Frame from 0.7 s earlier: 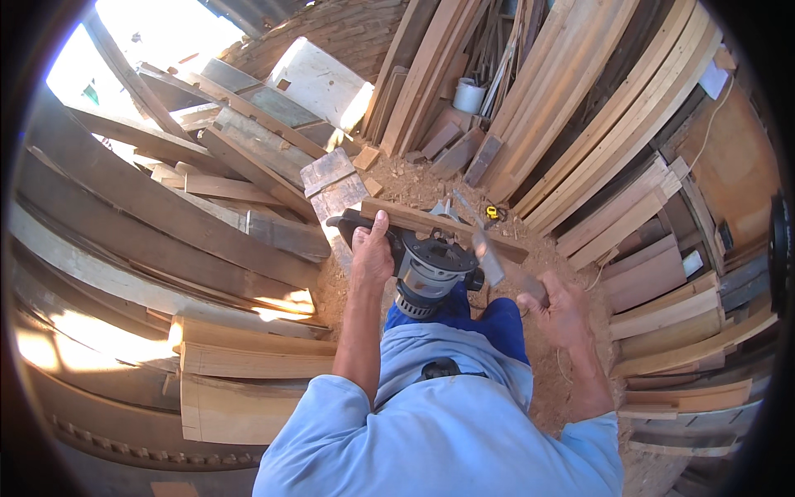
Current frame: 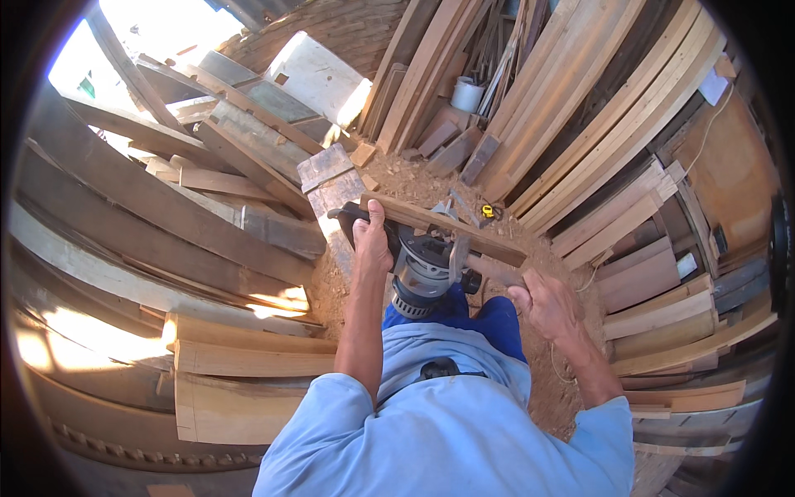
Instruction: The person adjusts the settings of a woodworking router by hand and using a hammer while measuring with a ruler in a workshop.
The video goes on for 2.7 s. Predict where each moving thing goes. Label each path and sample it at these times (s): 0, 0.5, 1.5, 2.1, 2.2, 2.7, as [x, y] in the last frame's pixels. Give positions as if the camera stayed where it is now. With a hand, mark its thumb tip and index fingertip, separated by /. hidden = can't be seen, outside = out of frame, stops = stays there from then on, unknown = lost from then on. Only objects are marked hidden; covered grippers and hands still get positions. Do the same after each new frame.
wooden-handled hammer: [486, 266] [460, 312] [455, 302] [462, 296] [460, 315] [472, 282]
left hand: [371, 198]/[381, 213] [359, 203]/[374, 209] [348, 211]/[366, 206] [354, 209]/[371, 204] stops
right hand: [507, 295]/[526, 291] [490, 319]/[510, 308] [484, 318]/[505, 308] [490, 318]/[511, 311] [492, 316]/[513, 309] [495, 310]/[517, 306]

